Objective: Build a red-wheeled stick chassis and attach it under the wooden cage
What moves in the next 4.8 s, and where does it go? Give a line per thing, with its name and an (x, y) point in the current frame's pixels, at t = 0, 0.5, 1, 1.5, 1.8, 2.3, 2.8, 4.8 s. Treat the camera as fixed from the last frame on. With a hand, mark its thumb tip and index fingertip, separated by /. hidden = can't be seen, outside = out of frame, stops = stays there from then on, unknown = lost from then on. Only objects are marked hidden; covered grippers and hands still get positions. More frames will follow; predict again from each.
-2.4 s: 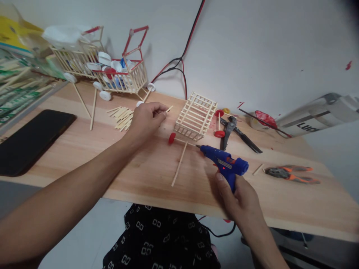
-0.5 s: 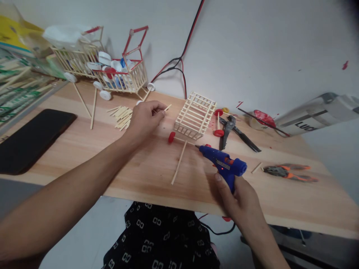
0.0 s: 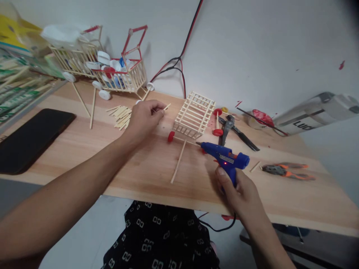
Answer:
right hand: (218, 169)/(218, 177) (218, 163)/(222, 176) (219, 167)/(221, 178) (218, 169)/(221, 178) (217, 169)/(216, 172) (217, 173)/(216, 172) (216, 173)/(217, 176) (216, 175)/(214, 168)

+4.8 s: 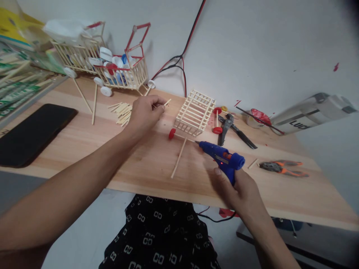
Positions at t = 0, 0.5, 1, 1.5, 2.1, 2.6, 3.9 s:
right hand: (216, 170)/(214, 164) (219, 164)/(223, 176) (217, 165)/(221, 176) stops

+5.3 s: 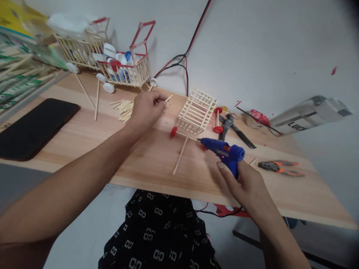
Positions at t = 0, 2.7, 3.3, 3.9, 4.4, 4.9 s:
blue hot glue gun: (225, 152) (294, 166) stops
long wooden stick: (167, 100) (156, 93) (182, 135) (211, 153) (208, 173) (194, 166)
left hand: (164, 104)/(169, 101) (158, 98)/(159, 94) (182, 138)/(182, 133) (205, 162)/(215, 159) (200, 181)/(213, 177) (186, 176)/(197, 170)
right hand: (218, 164)/(219, 163) (295, 175)/(299, 172) (285, 174)/(301, 165) (234, 130)/(227, 131) (223, 134)/(217, 136) (218, 139)/(213, 144)

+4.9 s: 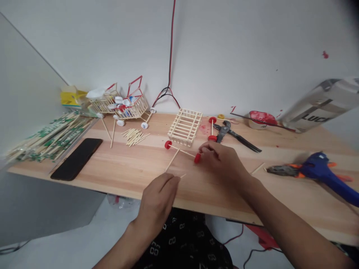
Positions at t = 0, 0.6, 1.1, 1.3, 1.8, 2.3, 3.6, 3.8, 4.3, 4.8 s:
long wooden stick: (181, 176) (178, 157) (178, 159) (183, 162) (178, 162) (178, 162) (170, 164) stops
short wooden stick: (168, 179) (168, 179) (168, 179) (168, 179) (168, 179) (155, 163) hidden hidden hidden hidden
left hand: (174, 187)/(183, 180) (174, 163)/(181, 157) (176, 161)/(181, 158) (181, 166)/(185, 161) (158, 161)/(161, 150) (164, 169)/(162, 168) (158, 173)/(160, 170) stops
right hand: (204, 150)/(202, 155) (198, 155)/(197, 160) (198, 154)/(195, 153) (193, 159)/(189, 158) (198, 156)/(198, 159) (195, 156)/(196, 157) (191, 154)/(186, 154) (192, 155)/(185, 155) (191, 156)/(185, 155) (191, 158)/(183, 155)

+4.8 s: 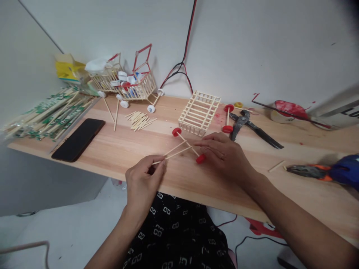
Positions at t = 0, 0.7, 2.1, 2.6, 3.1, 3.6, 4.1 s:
long wooden stick: (178, 152) (175, 154) (173, 159) (175, 156) (183, 151) (183, 151) (187, 150)
left hand: (165, 162)/(166, 160) (165, 161)/(166, 159) (161, 168)/(164, 162) (169, 163)/(173, 158) (177, 157)/(185, 155) (177, 156)/(182, 155) (177, 157)/(184, 152)
right hand: (204, 148)/(194, 144) (195, 159)/(187, 147) (192, 162)/(187, 153) (192, 163)/(187, 153) (193, 161)/(188, 147) (200, 152)/(195, 145) (197, 163)/(201, 155)

